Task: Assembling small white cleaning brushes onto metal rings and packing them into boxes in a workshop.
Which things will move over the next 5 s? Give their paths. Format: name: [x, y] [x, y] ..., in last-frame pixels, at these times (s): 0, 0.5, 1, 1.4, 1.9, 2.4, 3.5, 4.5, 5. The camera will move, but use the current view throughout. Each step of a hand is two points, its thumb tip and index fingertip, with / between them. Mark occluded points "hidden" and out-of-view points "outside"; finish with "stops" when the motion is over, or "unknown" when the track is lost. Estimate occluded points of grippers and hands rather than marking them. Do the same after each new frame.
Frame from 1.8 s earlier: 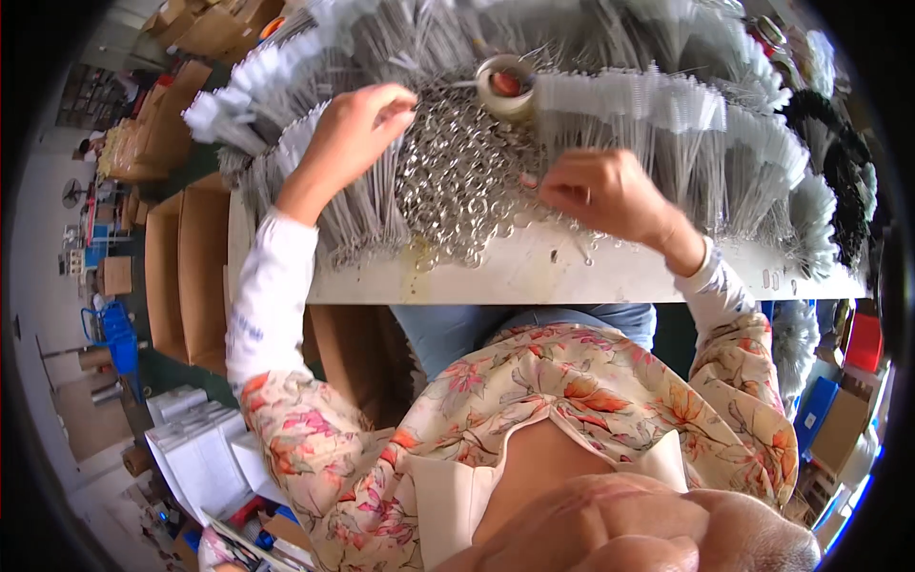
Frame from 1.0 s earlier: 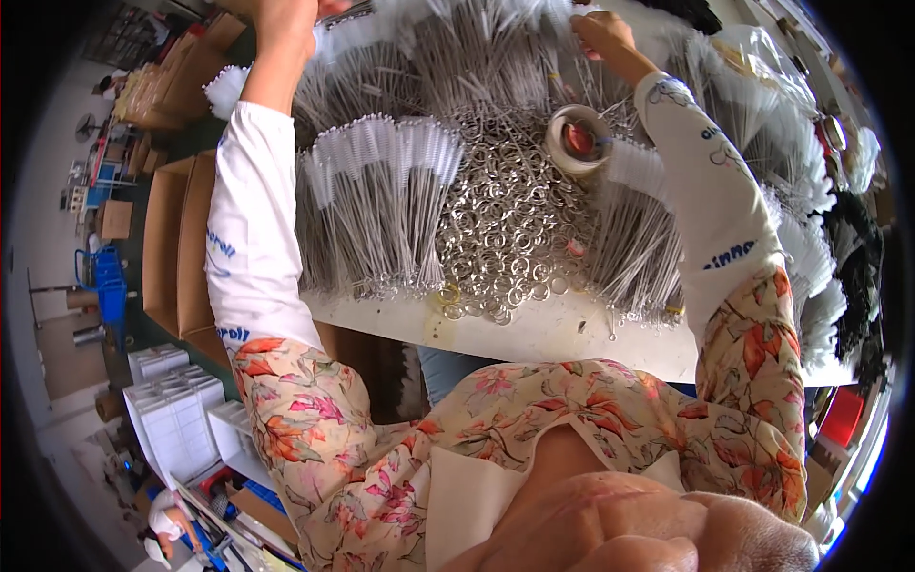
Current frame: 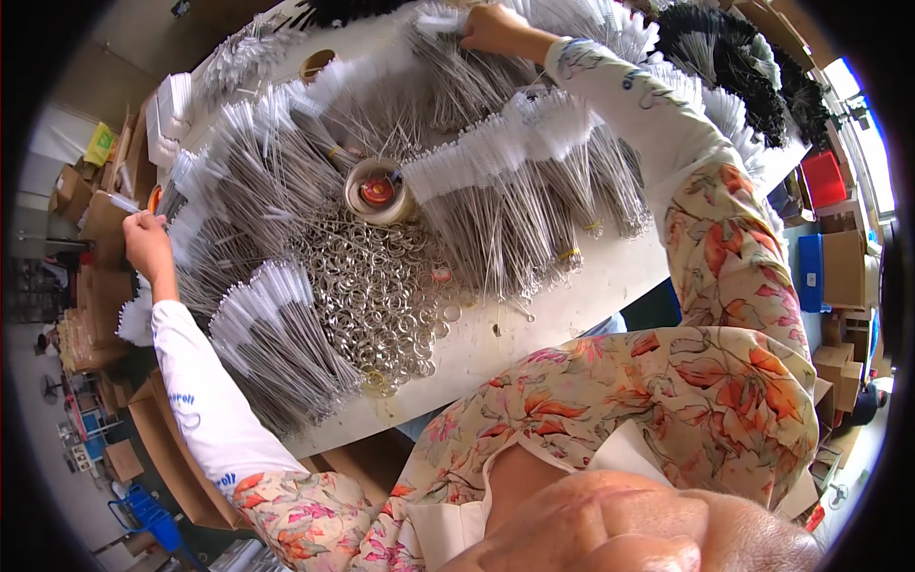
bunch of white wire brushes: [446, 24] [433, 69] [413, 154] [392, 278] [636, 237] [588, 366] [565, 291] [475, 355] [458, 361]
metal ring: hidden hidden hidden hidden hidden hidden [456, 354] [441, 359] [429, 350]
left hand: [146, 208]/[146, 216] [205, 349]/[217, 332] [280, 359]/[303, 341] [449, 273]/[441, 263] [514, 349]/[506, 334] [532, 381]/[532, 378] [457, 370]/[458, 353] [459, 387]/[435, 373] [435, 377]/[428, 356]
right hand: [462, 36]/[464, 28] outside outside [491, 298]/[441, 260] [558, 286]/[551, 285] [533, 372]/[541, 381] [501, 375]/[487, 382] [476, 379]/[470, 378] [458, 380]/[455, 376]

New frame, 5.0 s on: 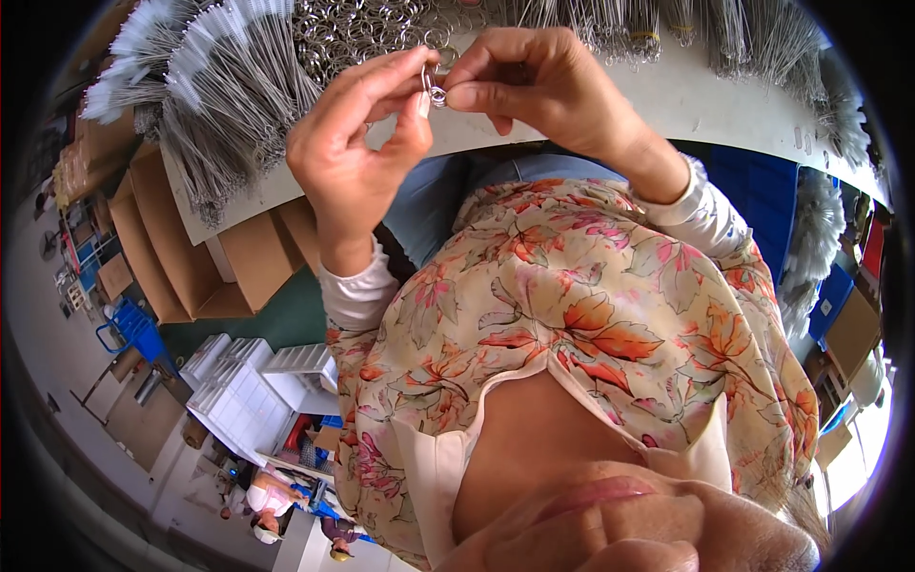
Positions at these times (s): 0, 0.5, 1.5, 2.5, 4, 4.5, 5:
bunch of white wire brushes: [465, 97] [551, 85] [551, 85] [551, 85] [551, 85] [551, 85] [537, 89]
metal ring: [429, 82] [446, 105] [446, 105] [446, 105] [446, 105] [446, 105] [439, 110]
bunch of white wire brushes: hidden hidden hidden hidden [650, 104] [635, 193] [649, 115]
left hand: [419, 93]/[416, 50] [251, 55]/[242, 62] [186, 121]/[188, 128] [143, 147]/[146, 136] [582, 210]/outside [588, 191]/[587, 168] [449, 109]/[441, 110]
right hand: [452, 105]/[451, 103] outside unknown

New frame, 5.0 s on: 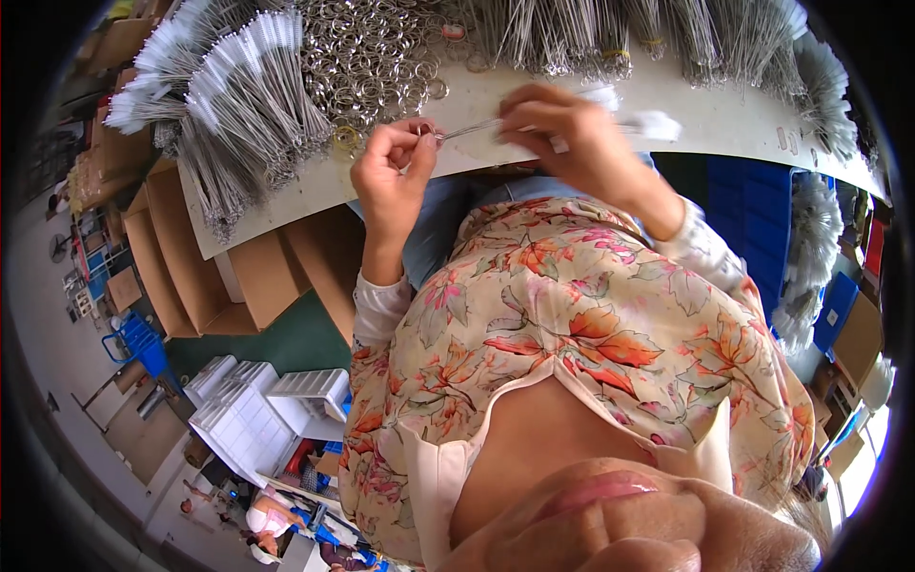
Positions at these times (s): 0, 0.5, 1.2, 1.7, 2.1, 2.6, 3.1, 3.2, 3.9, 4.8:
bunch of white wire brushes: [522, 114] [440, 125] [474, 112] [496, 144] [483, 141] [434, 149] [305, 271] [337, 292] hidden hidden
metal ring: [427, 136] [418, 121] [419, 67] [430, 92] [430, 90] [383, 115] [238, 278] [303, 271] hidden hidden
bunch of white wire brushes: [622, 129] [471, 130] [454, 86] [495, 140] [483, 140] [428, 164] [296, 291] [330, 300] hidden hidden
left hand: [437, 134]/[429, 136] [409, 123]/[416, 100] [411, 84]/[397, 40] [418, 87]/[426, 61] [415, 89]/[422, 71] [360, 106]/[369, 89] [210, 277]/[219, 257] [294, 268]/[306, 266] [339, 220]/[334, 220] [234, 23]/[228, 33]
right hand: [518, 136]/[509, 126] [464, 131]/[462, 138] [441, 58]/[431, 67] [458, 90]/[452, 88] [454, 85]/[445, 86] [425, 121]/[416, 123] [402, 150]/[393, 142] [433, 157]/[427, 151] [501, 154]/[494, 147] outside

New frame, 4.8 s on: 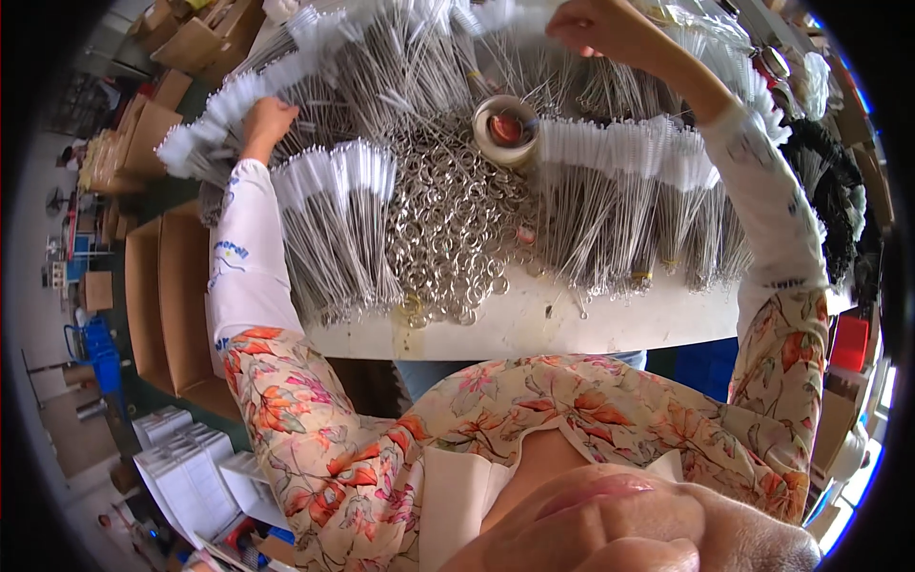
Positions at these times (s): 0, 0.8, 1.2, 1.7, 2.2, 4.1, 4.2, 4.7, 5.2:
bunch of white wire brushes: hidden hidden [595, 23] hidden hidden [702, 278] [696, 281] [704, 297] [623, 328]
left hand: [300, 108]/[291, 115] [438, 115]/[413, 131] [408, 88]/[403, 106] [329, 113]/[340, 103] [290, 264]/[312, 252] [557, 344]/[557, 324] [558, 344]/[558, 325] [542, 291]/[538, 279] [504, 285]/[493, 284]
right hand: [561, 37]/[557, 36] outside [619, 47]/[626, 44] outside [746, 97]/[751, 99] [618, 311]/[621, 308] [616, 315]/[618, 312] [624, 313]/[630, 311] [572, 312]/[566, 307]

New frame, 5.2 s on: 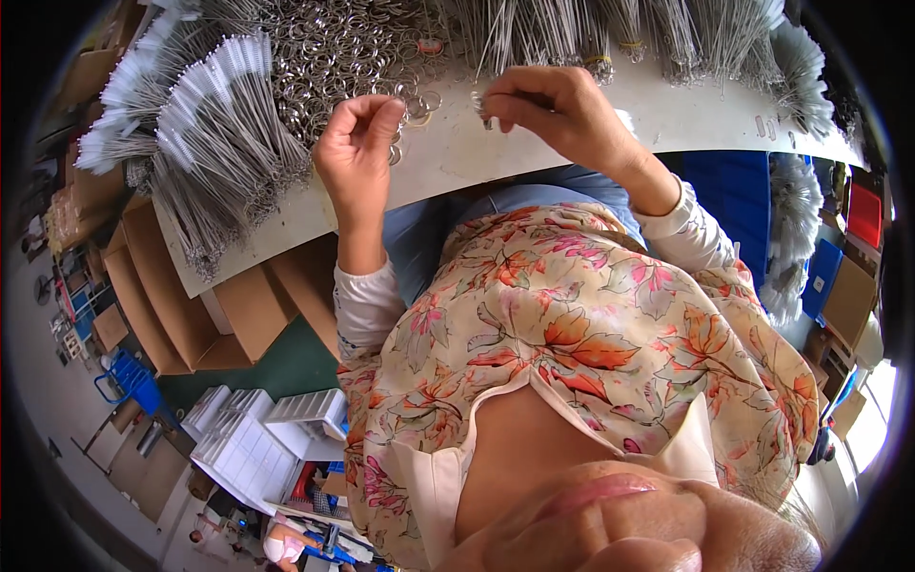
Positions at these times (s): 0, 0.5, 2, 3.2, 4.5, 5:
bunch of white wire brushes: [579, 117] [528, 125] [445, 149] [534, 125] stops
metal ring: [399, 113] [424, 136] [398, 139] [424, 155] stops
left hand: [400, 102]/[392, 108] [392, 128]/[394, 114] [386, 164]/[368, 130] [244, 113]/[232, 127] [186, 175]/[188, 182] [172, 186]/[176, 193]
right hand: [496, 106]/[490, 105] [451, 167]/[440, 153] [410, 150]/[413, 159] [446, 100]/[440, 93] outside outside

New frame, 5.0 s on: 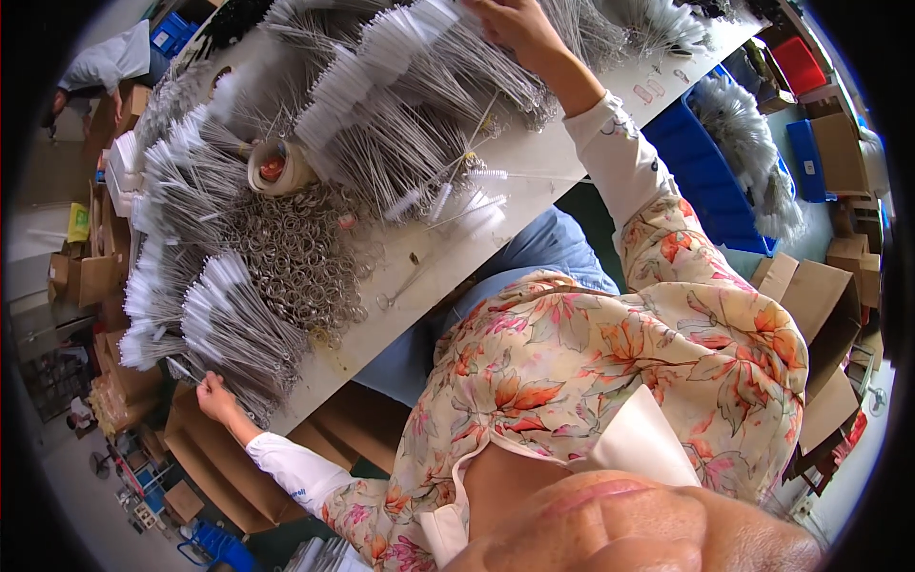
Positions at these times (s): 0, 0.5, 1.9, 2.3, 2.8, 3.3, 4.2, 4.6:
bunch of white wire brushes: [469, 9] hidden [374, 98] [361, 98] [344, 98] [326, 98] [316, 218] [449, 242]
left hand: [211, 370]/[216, 375] [216, 320]/[215, 298] [307, 169]/[305, 140] [325, 241]/[316, 217] [269, 257]/[290, 250] [365, 173]/[345, 158] [382, 316]/[277, 244] [383, 296]/[359, 282]
right hand: outside outside [373, 144]/[370, 140] outside outside [414, 29]/[386, 35] [341, 278]/[335, 274] [440, 245]/[447, 246]

